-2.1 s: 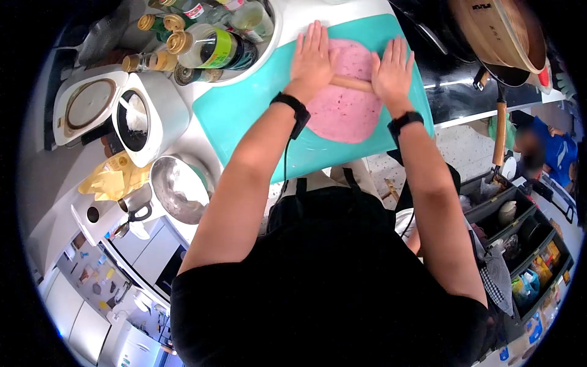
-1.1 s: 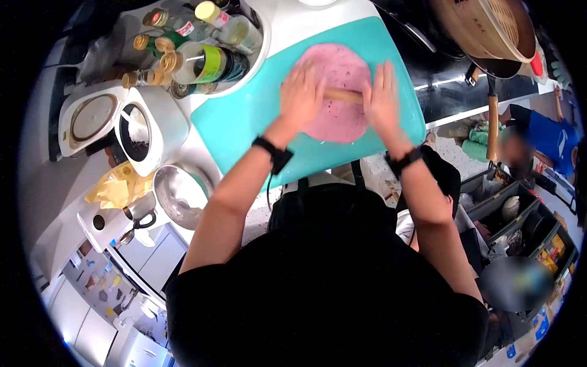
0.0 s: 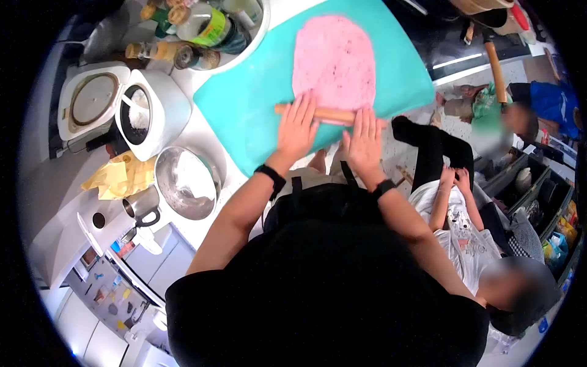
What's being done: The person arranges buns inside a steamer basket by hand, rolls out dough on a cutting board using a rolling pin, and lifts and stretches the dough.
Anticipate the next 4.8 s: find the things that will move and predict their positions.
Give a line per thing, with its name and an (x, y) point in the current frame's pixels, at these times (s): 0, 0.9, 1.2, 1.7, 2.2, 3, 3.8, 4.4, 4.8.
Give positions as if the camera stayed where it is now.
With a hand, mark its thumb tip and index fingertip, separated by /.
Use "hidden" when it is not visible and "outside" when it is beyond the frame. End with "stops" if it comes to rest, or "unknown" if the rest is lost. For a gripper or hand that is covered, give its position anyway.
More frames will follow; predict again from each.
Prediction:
pink speckled dough sheet: (335, 68) (341, 66) (344, 69) (323, 76) (335, 76) (332, 75) (324, 74) (326, 68) (320, 70)
wooden rolling pin: (330, 115) (410, 29) (411, 34) (411, 34) (411, 34) (406, 27) (326, 88) (327, 74) (331, 87)
left hand: (317, 120)/(313, 96) (346, 27)/(342, 3) (351, 35)/(347, 21) (299, 45)/(295, 38) (295, 107)/(295, 85) (296, 89)/(274, 84) (306, 92)/(289, 72) (310, 68)/(293, 51) (326, 94)/(306, 72)
right hand: (346, 129)/(361, 106) (423, 66)/(431, 51) (380, 72)/(389, 53) (363, 84)/(359, 71) (376, 102)/(373, 82) (413, 42)/(422, 33) (333, 91)/(333, 66) (329, 68)/(332, 43) (339, 90)/(341, 64)

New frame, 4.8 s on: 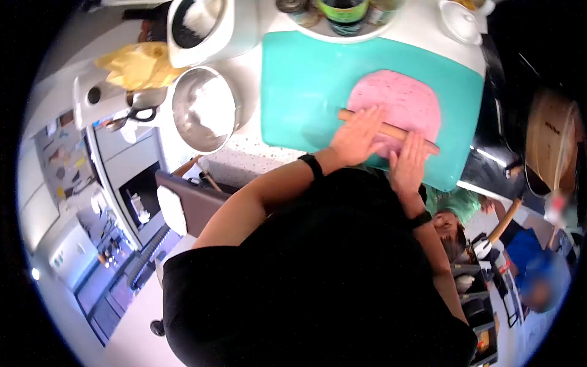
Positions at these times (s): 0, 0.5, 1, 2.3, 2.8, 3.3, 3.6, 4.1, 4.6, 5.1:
pink speckled dough sheet: (394, 113) (398, 116) (400, 115) (404, 110) (401, 115) (396, 123) (395, 128) (395, 130) (407, 146) (400, 130)
wooden rolling pin: (390, 130) (392, 133) (402, 118) (407, 104) (396, 127) (387, 144) (386, 143) (378, 163) (455, 136) (466, 126)
left hand: (383, 135)/(383, 104) (386, 140)/(389, 112) (397, 112)/(403, 88) (401, 111)/(400, 79) (385, 124)/(389, 102) (381, 141)/(384, 117) (388, 125)/(390, 101) (370, 164)/(379, 149) (405, 112)/(411, 84) (402, 102)/(396, 87)
right hand: (395, 140)/(413, 123) (401, 146)/(422, 129) (417, 121)/(436, 105) (418, 117)/(438, 101) (404, 140)/(423, 120) (398, 151)/(417, 133) (409, 138)/(429, 122) (392, 178)/(407, 162) (447, 180)/(457, 172) (436, 108)/(444, 90)

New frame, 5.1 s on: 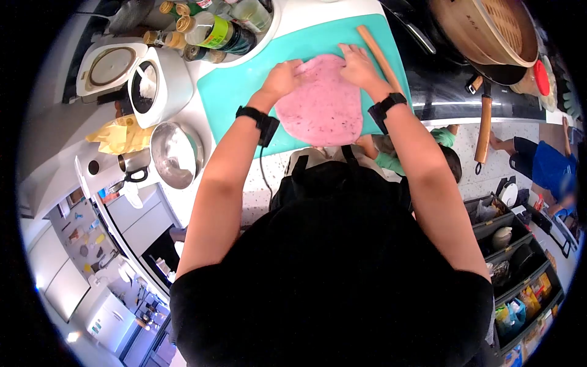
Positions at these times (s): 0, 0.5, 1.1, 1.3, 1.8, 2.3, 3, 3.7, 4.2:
pink speckled dough sheet: (320, 101) (301, 79) (314, 102) (315, 102) (321, 99) (319, 98) (316, 95) (312, 81) (312, 78)
wooden rolling pin: (382, 62) (382, 62) (383, 63) (384, 59) (343, 108) (354, 98) (301, 90) (311, 56) (311, 48)
left hand: (305, 76)/(297, 68) (268, 104)/(264, 89) (288, 140)/(292, 121) (282, 119)/(275, 102) (296, 79)/(288, 69) (298, 70)/(291, 64) (292, 58)/(284, 55) (308, 44)/(300, 25) (307, 34)/(295, 18)
right hand: (342, 65)/(342, 46) (361, 74)/(360, 59) (392, 87)/(402, 77) (390, 77)/(400, 74) (353, 135)/(363, 126) (360, 122)/(370, 118) (326, 100)/(330, 86) (317, 43)/(328, 21) (313, 34)/(325, 14)

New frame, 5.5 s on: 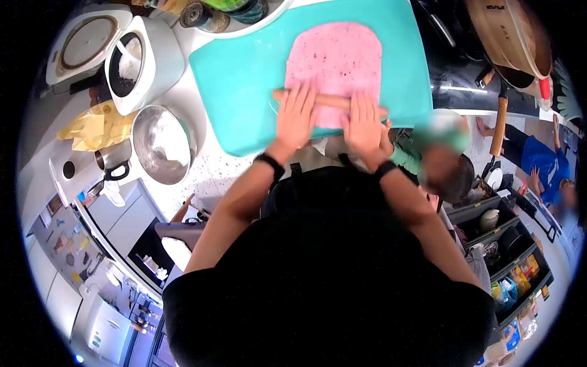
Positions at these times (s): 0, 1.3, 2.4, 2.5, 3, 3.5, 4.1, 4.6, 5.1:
pink speckled dough sheet: (334, 75) (351, 81) (346, 78) (345, 77) (348, 79) (356, 78) (343, 80) (344, 67) (337, 76)
wooden rolling pin: (331, 101) (372, 101) (355, 84) (365, 85) (358, 84) (381, 86) (395, 78) (331, 77) (318, 87)
left hand: (317, 105)/(313, 82) (391, 96)/(406, 78) (375, 63)/(394, 52) (392, 66)/(410, 56) (381, 64)/(400, 50) (394, 78)/(413, 67) (404, 67)/(421, 51) (311, 91)/(298, 63) (324, 99)/(298, 79)
right hand: (346, 109)/(357, 85) (390, 133)/(400, 136) (338, 92)/(368, 98) (359, 91)/(386, 99) (348, 90)/(378, 97) (372, 87)/(397, 95) (397, 99)/(407, 104) (361, 82)/(351, 68) (317, 66)/(304, 42)

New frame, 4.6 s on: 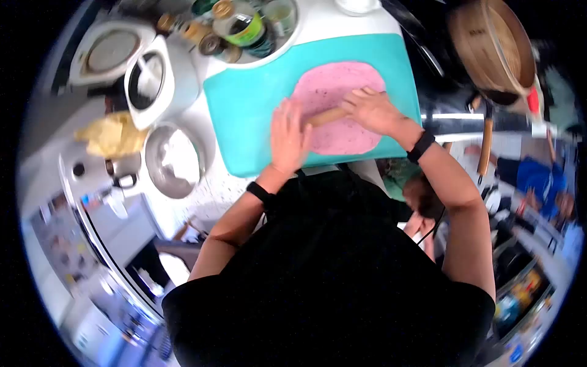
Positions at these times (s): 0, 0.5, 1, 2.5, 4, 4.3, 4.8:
pink speckled dough sheet: (338, 107) (333, 114) (329, 115) (328, 120) (315, 122) stops
wooden rolling pin: (327, 116) (315, 124) (314, 123) (319, 121) (282, 115) (302, 116) (302, 116)
left hand: (308, 128)/(298, 103) (320, 135)/(298, 116) (318, 131)/(284, 117) (323, 129)/(310, 120) (266, 117)/(245, 121) (303, 121)/(279, 121) (298, 124)/(275, 124)
right hand: (353, 121)/(345, 108) (316, 105)/(306, 82) (311, 103)/(301, 81) (334, 98)/(318, 86) (260, 99)/(239, 93) (290, 100)/(268, 92) (300, 101)/(276, 94)

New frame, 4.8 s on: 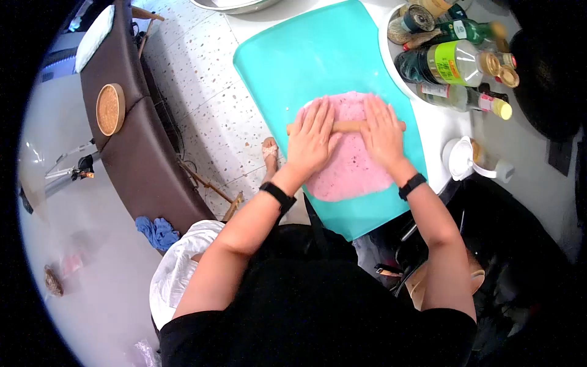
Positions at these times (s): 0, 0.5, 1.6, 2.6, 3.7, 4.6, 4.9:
pink speckled dough sheet: (349, 147) (348, 145) (348, 148) (347, 146) (346, 145) (345, 135) (349, 143)
wooden rolling pin: (348, 127) (346, 132) (347, 144) (349, 161) (352, 140) (340, 71) (341, 77)
left hand: (339, 126)/(331, 97) (339, 140)/(324, 109) (335, 172)/(331, 138) (344, 174)/(336, 140) (338, 154)/(329, 121) (329, 48)/(319, 23) (325, 57)/(314, 27)
right hand: (362, 119)/(366, 92) (358, 129)/(368, 103) (354, 157)/(373, 134) (358, 161)/(376, 138) (368, 135)/(378, 108) (352, 55)/(362, 35) (357, 82)/(364, 67)

